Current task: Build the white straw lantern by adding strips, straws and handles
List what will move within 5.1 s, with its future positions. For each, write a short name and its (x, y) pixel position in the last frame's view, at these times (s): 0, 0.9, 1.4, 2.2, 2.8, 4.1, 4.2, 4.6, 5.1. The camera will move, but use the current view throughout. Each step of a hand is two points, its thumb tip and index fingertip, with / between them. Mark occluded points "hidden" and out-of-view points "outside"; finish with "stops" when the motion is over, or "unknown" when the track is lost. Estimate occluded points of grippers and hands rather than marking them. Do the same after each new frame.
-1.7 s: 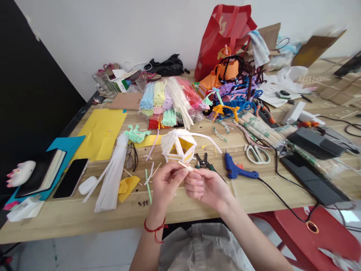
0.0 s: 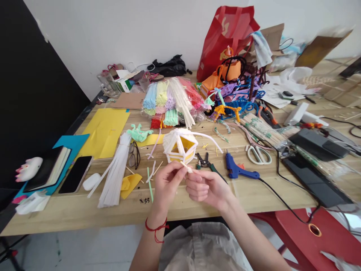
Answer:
left hand: (187, 169)/(189, 173) (186, 166)/(186, 170) (185, 166)/(186, 171) (187, 168)/(188, 169) (186, 167)/(188, 173) (180, 164)/(181, 171) (179, 163)/(180, 171) (178, 163)/(181, 170) (179, 161)/(181, 165)
right hand: (191, 171)/(199, 184) (189, 175)/(187, 176) (187, 176)/(187, 178) (192, 170)/(194, 186) (191, 171)/(198, 186) (187, 171)/(188, 187) (185, 174)/(183, 180) (187, 173)/(189, 187) (186, 174)/(194, 186)

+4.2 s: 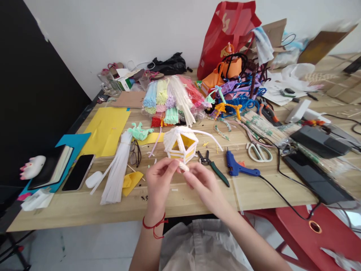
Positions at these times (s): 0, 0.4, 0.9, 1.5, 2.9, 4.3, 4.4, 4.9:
white pipe-cleaner-wrapped stick: (184, 166) (184, 166) (183, 165) (185, 162) (180, 160) (183, 160) (183, 160) (179, 159)
left hand: (179, 160)/(180, 168) (178, 159)/(181, 167) (179, 158)/(181, 162) (179, 153)/(183, 160) (173, 153)/(178, 161) (184, 160)/(188, 163) (182, 159)/(187, 161) (180, 160)/(181, 158)
right hand: (185, 170)/(183, 177) (187, 169)/(189, 183) (186, 170)/(194, 183) (187, 165)/(194, 180) (183, 161)/(187, 178) (194, 160)/(187, 174) (206, 156)/(187, 167) (246, 174)/(231, 158)

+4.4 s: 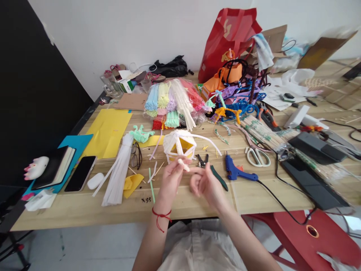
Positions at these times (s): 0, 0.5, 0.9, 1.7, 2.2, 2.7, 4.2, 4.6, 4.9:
blue hot glue gun: (235, 172) (233, 169) (238, 168) (228, 175) (229, 177) (222, 192) (226, 197) (231, 188) (235, 193)
left hand: (183, 164)/(188, 166) (181, 165)/(182, 163) (188, 168)/(183, 163) (188, 168)/(186, 166) (189, 168)/(187, 167) (191, 170)/(185, 167) (186, 167)/(183, 166) (185, 166)/(182, 162) (185, 163)/(184, 159)
right hand: (206, 162)/(187, 172) (245, 178)/(230, 162) (241, 172)/(235, 154) (238, 172)/(217, 164) (235, 179)/(219, 167) (213, 206)/(216, 178) (220, 215)/(218, 184) (232, 201)/(231, 176) (248, 197)/(228, 179)

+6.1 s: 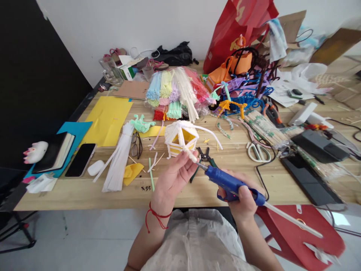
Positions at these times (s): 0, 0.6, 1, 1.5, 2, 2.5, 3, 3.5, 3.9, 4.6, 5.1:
white pipe-cleaner-wrapped stick: (190, 154) (188, 154) (184, 153) (185, 153) (184, 153) (184, 154) (181, 154) (179, 153) (176, 154) (185, 157) (184, 155)
blue hot glue gun: (233, 185) (225, 191) (230, 189) (219, 197) (224, 193) (220, 194) (230, 187) (238, 162) (240, 159) (237, 159) (237, 159)
left hand: (187, 155)/(189, 151) (185, 152)/(186, 151) (182, 151)/(181, 150) (187, 150)/(184, 153) (185, 151)/(182, 155) (184, 150)/(181, 154) unknown
right hand: (240, 186)/(227, 176) (221, 198)/(218, 176) (226, 198)/(227, 175) (217, 211)/(215, 182) (221, 204)/(220, 178) (218, 205)/(216, 178) (223, 194)/(236, 176) (242, 170)/(241, 163) (244, 166)/(243, 159) (187, 162)/(193, 160) (185, 161)/(189, 159)

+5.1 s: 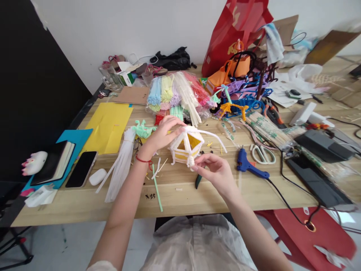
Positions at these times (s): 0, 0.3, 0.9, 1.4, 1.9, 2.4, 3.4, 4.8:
white pipe-cleaner-wrapped stick: (191, 161) (197, 161) (195, 160) (194, 159) (193, 156) (192, 155) stops
white and yellow lantern: (187, 145) (188, 155) stops
left hand: (185, 130)/(186, 128) (187, 141)/(191, 137) (195, 166)/(192, 138) (194, 165)/(191, 139) (193, 163)/(191, 140) (192, 163)/(191, 141) (191, 165)/(190, 140) (190, 166)/(191, 167)
right hand: (193, 167)/(196, 165) (197, 167)/(199, 165) (199, 164)/(198, 163) (198, 163)/(197, 162) (198, 162)/(196, 162) (197, 162)/(195, 160) (193, 165)/(197, 146) (194, 162)/(197, 146)

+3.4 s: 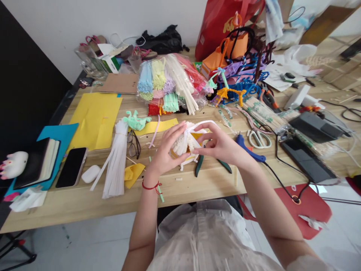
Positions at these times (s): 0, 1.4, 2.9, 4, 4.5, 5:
left hand: (190, 154)/(188, 128) (190, 155)/(190, 156) (188, 156)/(190, 156) (188, 159)/(189, 153) (182, 161)/(187, 154) (179, 160)/(184, 155)
right hand: (194, 153)/(196, 133) (194, 150)/(196, 133) (194, 155)/(197, 134) (215, 150)/(212, 143) (218, 151)/(210, 140) (218, 149)/(212, 136)

